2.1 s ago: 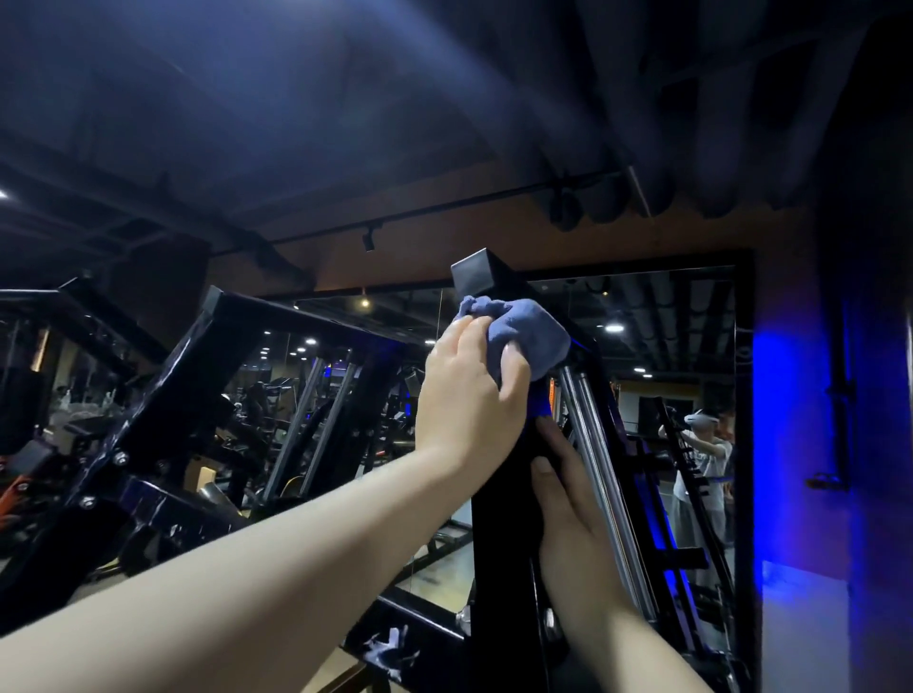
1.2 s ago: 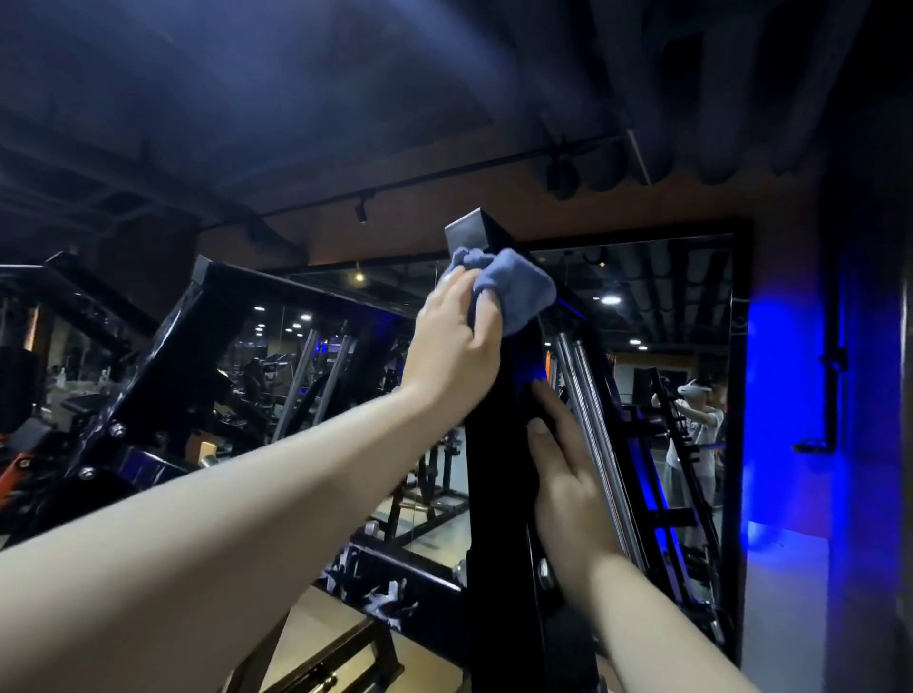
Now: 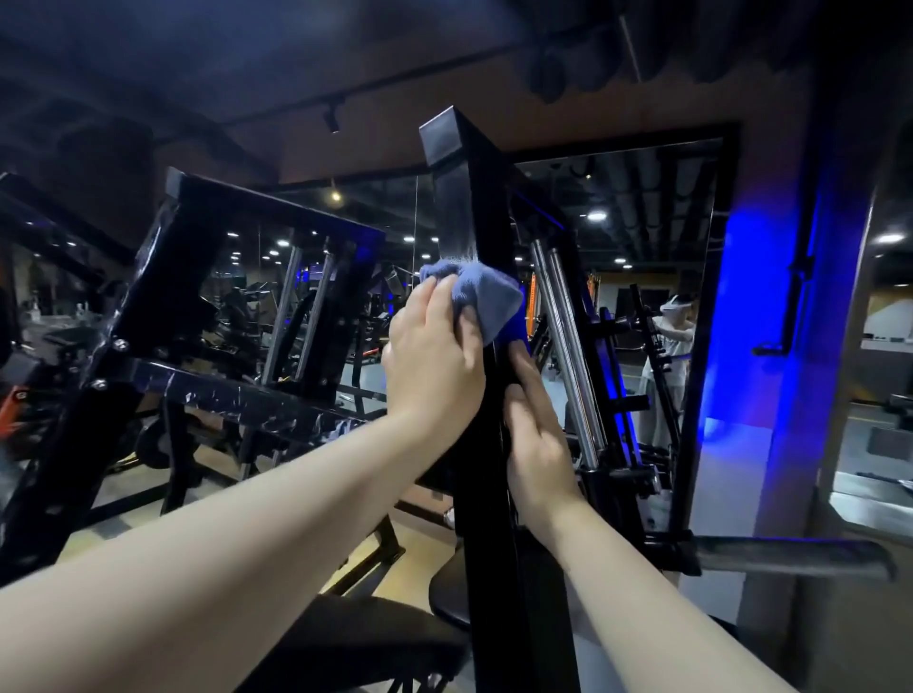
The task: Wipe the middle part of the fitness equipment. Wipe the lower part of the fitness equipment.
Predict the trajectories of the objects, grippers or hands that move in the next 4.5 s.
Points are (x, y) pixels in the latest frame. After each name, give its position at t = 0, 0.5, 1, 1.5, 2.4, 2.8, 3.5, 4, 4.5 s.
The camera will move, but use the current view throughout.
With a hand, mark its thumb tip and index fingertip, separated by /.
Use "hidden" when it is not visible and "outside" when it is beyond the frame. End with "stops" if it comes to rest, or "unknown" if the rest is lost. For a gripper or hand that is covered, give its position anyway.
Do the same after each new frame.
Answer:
blue cleaning cloth: (475, 297) (481, 407) (488, 496) (488, 499) (512, 678) outside outside outside (493, 692)
left hand: (463, 309)/(453, 280) (474, 421)/(466, 378) (484, 528)/(471, 472) (483, 531)/(468, 472) outside/(490, 629) outside outside (491, 535)/(517, 517) (552, 519)/(528, 508)
right hand: (509, 385)/(502, 342) (515, 436)/(509, 389) (513, 488)/(514, 428) (531, 538)/(534, 480) (547, 687)/(541, 636) outside/(565, 684) outside outside outside

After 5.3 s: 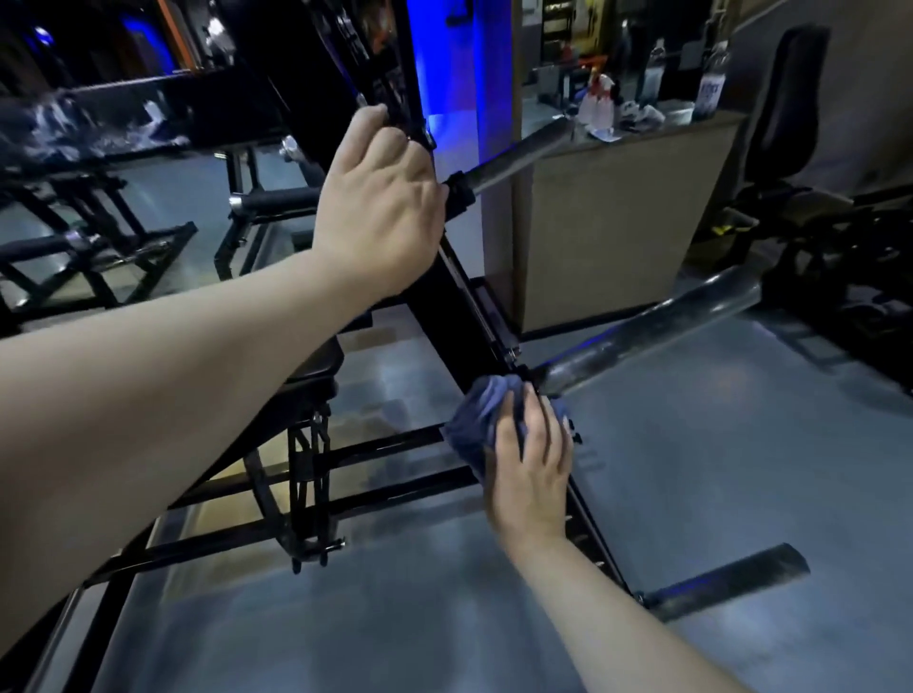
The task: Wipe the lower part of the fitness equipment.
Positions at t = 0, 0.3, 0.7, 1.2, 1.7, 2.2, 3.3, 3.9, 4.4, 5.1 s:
blue cleaning cloth: (489, 421) (442, 344) (523, 458) (533, 468) (523, 450) (522, 444) (565, 515) (590, 542) (587, 545) (622, 599)
left hand: (442, 173)/(410, 190) (465, 223)/(432, 242) (493, 283)/(457, 295) (514, 316)/(485, 323) (520, 361)/(520, 330) (503, 396)/(535, 368) (535, 446)/(566, 417) (542, 474)/(581, 447) (561, 497)/(597, 469) (586, 555)/(619, 521)
right hand: (497, 447)/(517, 393) (432, 350)/(469, 293) (526, 472)/(548, 440) (535, 477)/(566, 440) (519, 452)/(554, 432) (518, 444)/(554, 422) (557, 512)/(587, 492) (589, 539)/(615, 526) (577, 545)/(609, 524) (630, 593)/(651, 592)

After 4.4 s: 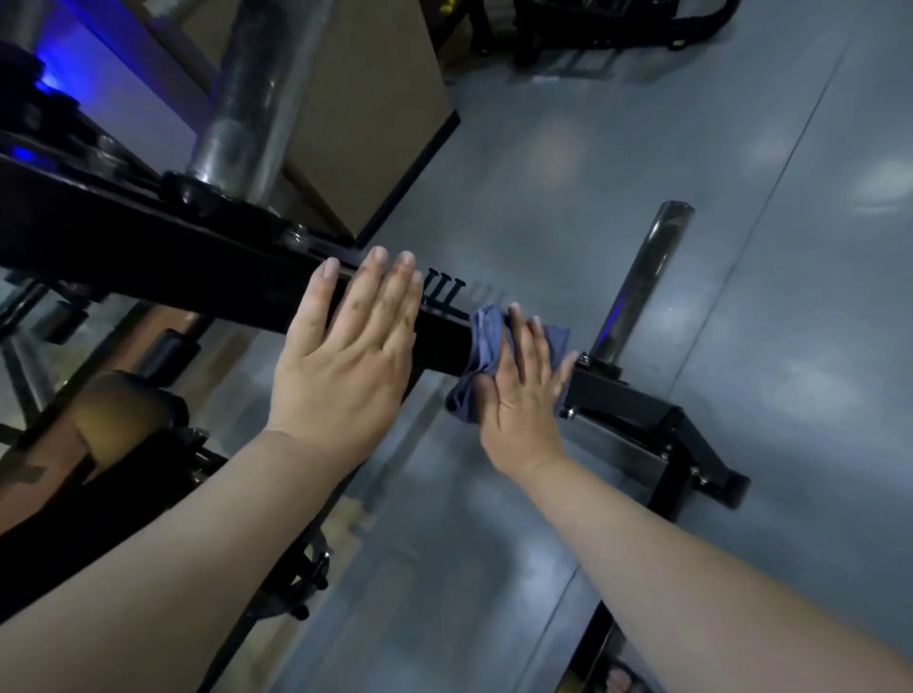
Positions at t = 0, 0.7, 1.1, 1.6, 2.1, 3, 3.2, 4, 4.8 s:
blue cleaning cloth: (495, 360) (572, 381) (563, 375) (563, 371) (582, 384) (618, 405) (563, 374) (393, 333) (361, 331)
left hand: (403, 329)/(410, 256) (490, 369)/(495, 302) (508, 376)/(529, 320) (535, 380)/(542, 324) (562, 393)/(570, 339) (560, 391)/(571, 341) (517, 370)/(516, 313) (269, 282)/(253, 191) (29, 232)/outside
right hand: (485, 369)/(499, 319) (573, 369)/(592, 352) (560, 378)/(575, 346) (551, 379)/(565, 344) (576, 389)/(588, 358) (625, 391)/(644, 390) (549, 378)/(579, 349) (372, 330)/(397, 276) (327, 326)/(365, 270)

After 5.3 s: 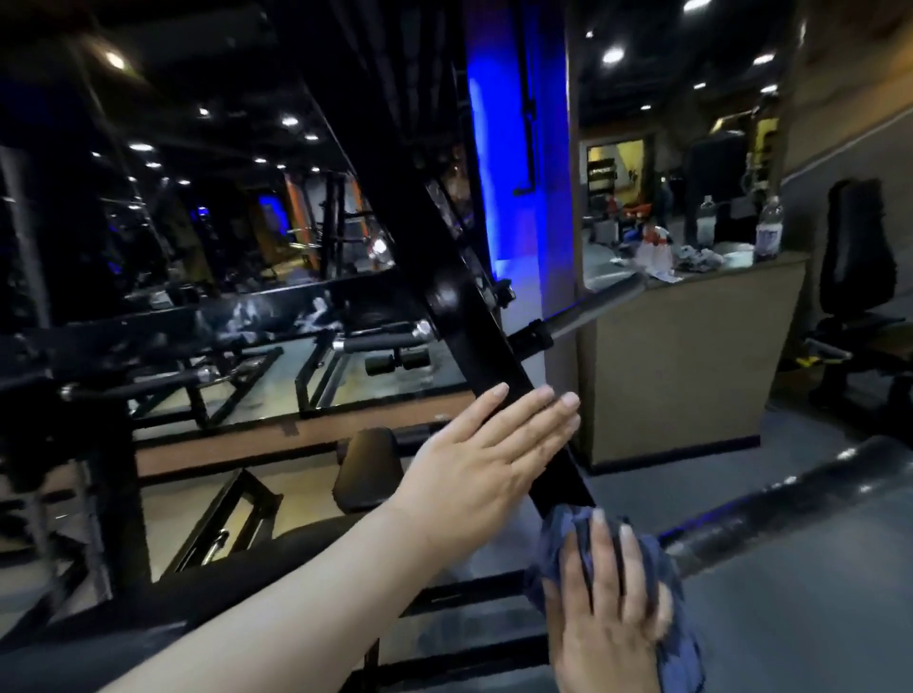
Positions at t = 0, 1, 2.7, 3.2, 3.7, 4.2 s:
blue cleaning cloth: (613, 579) (456, 273) outside outside (319, 28) outside
left hand: (524, 459)/(568, 407) (386, 285)/(389, 226) outside outside (298, 49)/outside (339, 30)/outside
right hand: (557, 573)/(574, 522) (419, 310)/(416, 247) (306, 2)/outside (340, 104)/(350, 69) (342, 104)/(348, 60) (354, 111)/(368, 90)

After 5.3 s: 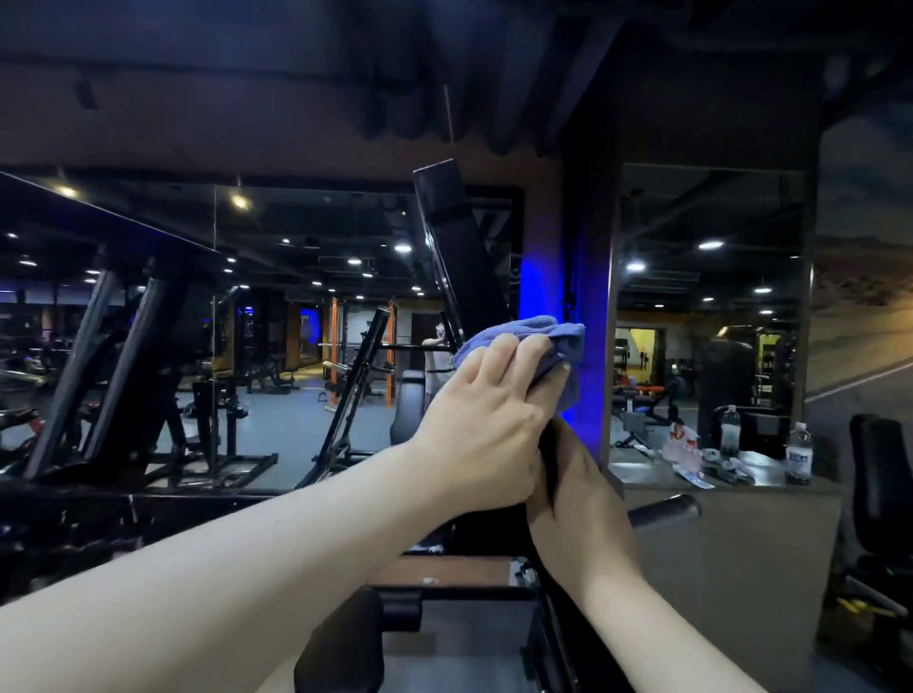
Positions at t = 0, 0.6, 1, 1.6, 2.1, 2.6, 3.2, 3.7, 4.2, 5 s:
blue cleaning cloth: (528, 357) (534, 415) (533, 481) (468, 505) (419, 510) (398, 508) (374, 505) (410, 503) (409, 506) (311, 506)
left hand: (526, 436)/(543, 367) (491, 450)/(529, 407) (526, 521)/(524, 463) (471, 540)/(452, 487) (441, 540)/(443, 491) (436, 522)/(428, 500) (429, 509)/(420, 483) (464, 515)/(452, 482) (454, 521)/(450, 493) (347, 516)/(343, 486)
right hand: (531, 453)/(528, 424) (555, 509)/(565, 455) (556, 531)/(579, 457) (528, 528)/(550, 460) (523, 535)/(557, 462) (509, 524)/(552, 456) (511, 522)/(548, 455) (512, 522)/(547, 456) (509, 525)/(532, 457) (431, 520)/(447, 463)

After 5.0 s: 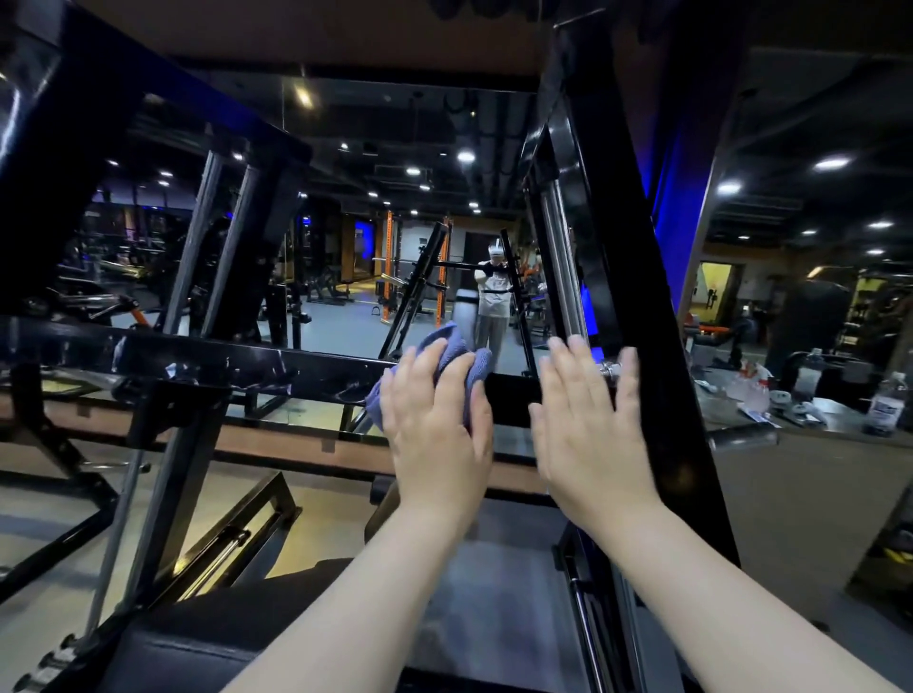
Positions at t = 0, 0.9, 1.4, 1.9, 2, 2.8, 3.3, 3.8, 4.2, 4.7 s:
blue cleaning cloth: (434, 372) (376, 370) (407, 363) (385, 366) (384, 369) (430, 333) (415, 361) (414, 363) (400, 372) (375, 367)
left hand: (467, 383)/(461, 359) (415, 369)/(404, 346) (447, 366)/(445, 349) (429, 340)/(428, 325) (407, 325)/(399, 309) (406, 296)/(408, 253) (462, 383)/(464, 356) (447, 385)/(447, 343) (445, 396)/(435, 355) (415, 385)/(402, 350)
right hand: (542, 397)/(559, 348) (514, 381)/(525, 354) (517, 380)/(528, 354) (519, 382)/(528, 354) (520, 381)/(528, 354) (519, 384)/(529, 359) (521, 385)/(531, 359) (499, 359)/(509, 348) (494, 355)/(500, 362) (489, 376)/(498, 349)

